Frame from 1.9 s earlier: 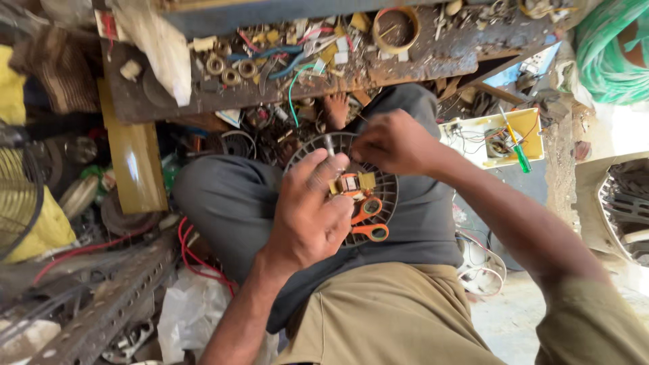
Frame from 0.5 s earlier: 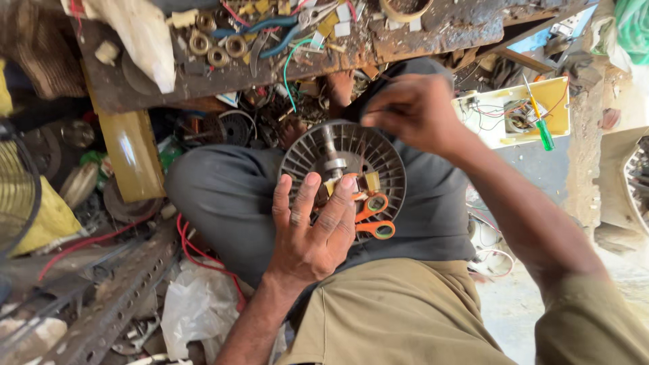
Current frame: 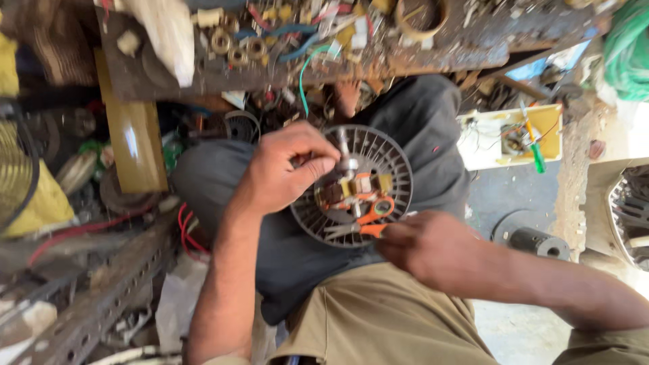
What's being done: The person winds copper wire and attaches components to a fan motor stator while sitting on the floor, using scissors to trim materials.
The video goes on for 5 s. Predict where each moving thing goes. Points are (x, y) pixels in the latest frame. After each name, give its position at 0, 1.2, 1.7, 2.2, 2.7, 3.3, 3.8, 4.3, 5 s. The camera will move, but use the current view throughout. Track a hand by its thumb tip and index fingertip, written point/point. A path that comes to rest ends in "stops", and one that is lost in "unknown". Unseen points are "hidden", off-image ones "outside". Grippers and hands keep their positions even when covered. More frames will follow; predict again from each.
fan motor stator with shaft: (355, 187) (363, 188) (353, 186) (365, 181) (364, 185) (361, 184) (371, 183) (366, 183) (363, 187)
thin copper wire: (373, 239) (371, 145) (397, 160) (405, 208) (374, 230) (374, 218) (361, 125) (380, 176) (400, 186)
left hand: (335, 172)/(340, 165) (358, 201)/(358, 190) (363, 203)/(366, 185) (361, 187)/(361, 166) (357, 170)/(359, 166) (351, 175)/(354, 166) (361, 174)/(359, 168) (360, 207)/(365, 197) (359, 211)/(363, 203)
right hand: (398, 265)/(389, 251) (379, 146)/(377, 141) (401, 174)/(403, 168) (413, 203)/(410, 197) (400, 226)/(385, 220) (399, 235)/(385, 223) (368, 129)/(372, 126) (405, 190)/(399, 183) (404, 203)/(400, 194)

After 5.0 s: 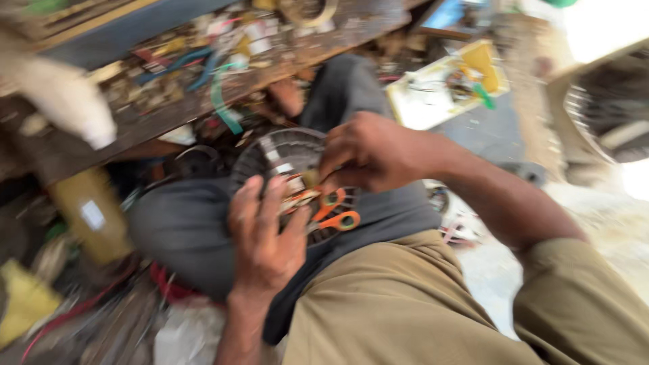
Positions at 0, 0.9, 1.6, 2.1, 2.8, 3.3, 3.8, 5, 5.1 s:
fan motor stator with shaft: (297, 191) (290, 194) (293, 192) (293, 186) (293, 184) (298, 189) (302, 191) (300, 177) (295, 183)
thin copper wire: (320, 180) (318, 216) (335, 219) (311, 214) (332, 211) (323, 220) (305, 158) (290, 135) (288, 137)
left hand: (301, 215)/(301, 206) (277, 174)/(277, 165) (276, 187)/(274, 178) (279, 173)/(280, 164) (282, 187)/(278, 172) (281, 179)/(278, 173) (307, 215)/(305, 203) (309, 188)/(290, 169) (301, 191)/(283, 172)
right hand: (329, 196)/(323, 188) (334, 209)/(322, 206) (358, 202)/(341, 202) (329, 202)/(320, 197) (352, 201)/(337, 197) (339, 221)/(329, 214) (314, 164)/(309, 159) (297, 147)/(296, 137) (298, 147)/(297, 137)

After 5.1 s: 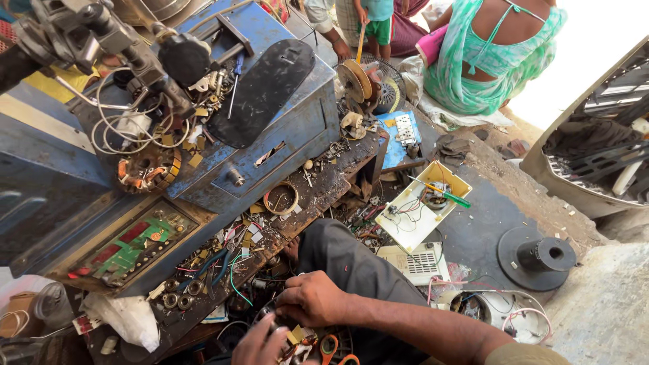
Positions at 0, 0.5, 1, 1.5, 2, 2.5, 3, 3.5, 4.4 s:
fan motor stator with shaft: (297, 343) (299, 342) (296, 336) (291, 342) (271, 347) (284, 358) (293, 357) (281, 346) (269, 347)
thin copper wire: (276, 307) (259, 295) (306, 334) (294, 308) (335, 331) outside (288, 327) (254, 283) (324, 341)
left hand: (304, 350)/(285, 336) (278, 321)/(272, 315) outside/(301, 352) outside/(288, 354) (276, 362)/(266, 343) (274, 347)/(272, 339) (281, 323)/(265, 316) (265, 322)/(262, 320) (272, 363)/(264, 348)
right hand: (285, 313)/(283, 305) (272, 305)/(273, 296) (323, 353)/(317, 345) (312, 318)/(297, 308) (337, 321)/(324, 322) (333, 354)/(324, 355) (301, 336)/(301, 329) (272, 292)/(271, 289) (334, 352)/(322, 354)

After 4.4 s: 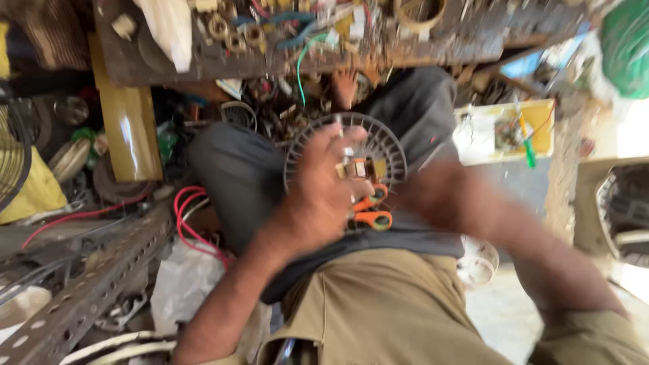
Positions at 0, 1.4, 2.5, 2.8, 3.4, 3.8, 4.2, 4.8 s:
fan motor stator with shaft: (360, 169) (363, 184) (371, 177) (347, 182) (352, 181) (370, 181) (365, 177) (350, 191)
thin copper wire: (393, 198) (358, 125) (372, 144) (356, 195) (364, 203) (365, 97) (397, 172) (366, 184)
left hand: (353, 186)/(355, 167) (354, 172)/(359, 166) (361, 190)/(369, 174) (353, 157)/(353, 149) (354, 161)/(354, 152) (369, 150)/(362, 144) (363, 202)/(364, 188) (355, 149)/(358, 145)
right hand: (397, 213)/(385, 207) (362, 127)/(368, 121) (384, 146)/(386, 139) (376, 195)/(370, 187) (384, 207)/(384, 199) (373, 116)/(372, 108) (411, 185)/(403, 179) (376, 184)/(371, 176)

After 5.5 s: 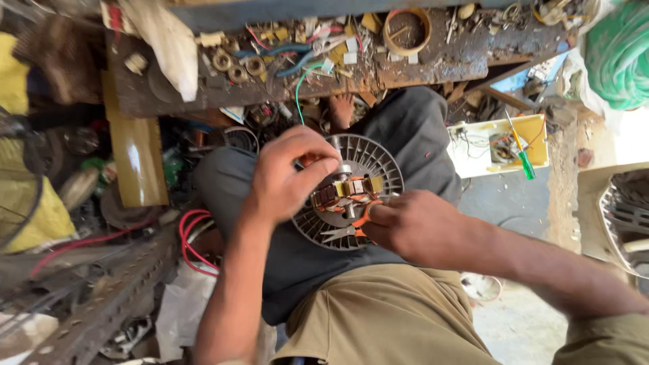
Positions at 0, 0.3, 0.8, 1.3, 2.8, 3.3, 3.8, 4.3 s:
fan motor stator with shaft: (348, 191) (361, 188) (366, 178) (360, 178) (356, 175) (363, 185) stops
thin copper wire: (363, 225) (352, 135) (379, 144) (398, 189) (355, 106) (356, 117) (370, 142) (392, 158)
left hand: (339, 174)/(342, 168) (355, 182)/(355, 177) (358, 200)/(364, 186) (355, 194)/(361, 186) (362, 149)/(349, 144) (358, 162)/(355, 153) (362, 195)/(362, 182) (364, 208)/(367, 195)
right hand: (386, 222)/(371, 215) (365, 136)/(365, 130) (387, 156)/(390, 152) (405, 194)/(391, 186) (365, 160)/(367, 149) (363, 132)/(363, 125) (375, 150)/(374, 142) (403, 176)/(401, 170)

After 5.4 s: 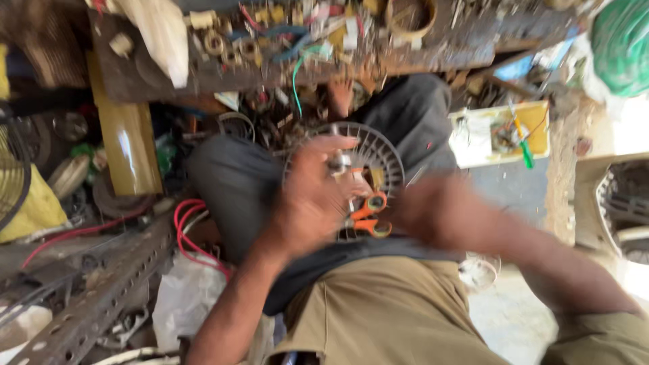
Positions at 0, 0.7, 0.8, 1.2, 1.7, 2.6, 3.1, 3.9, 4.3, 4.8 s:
fan motor stator with shaft: (352, 184) (353, 184) (360, 190) (356, 179) (351, 181) (359, 193) (370, 196) (327, 175) (324, 173) (314, 164)
thin copper wire: (385, 213) (378, 149) (353, 137) (392, 199) (364, 220) (357, 141) (370, 185) hidden hidden hidden
left hand: (343, 178)/(340, 166) (353, 205)/(355, 193) (352, 184)/(347, 185) (351, 190)/(354, 181) (347, 174)/(347, 166) (345, 205)/(345, 190) (351, 197)/(353, 185) (340, 120)/(323, 126) (341, 121)/(319, 133) (332, 118)/(324, 123)
right hand: (398, 207)/(394, 200) (389, 166)/(382, 158) (359, 141)/(361, 134) (401, 195)/(393, 188) (391, 225)/(379, 216) (365, 140)/(367, 132) (372, 196)/(375, 186) (427, 229)/(429, 228) (415, 210)/(413, 195) (433, 218)/(438, 194)

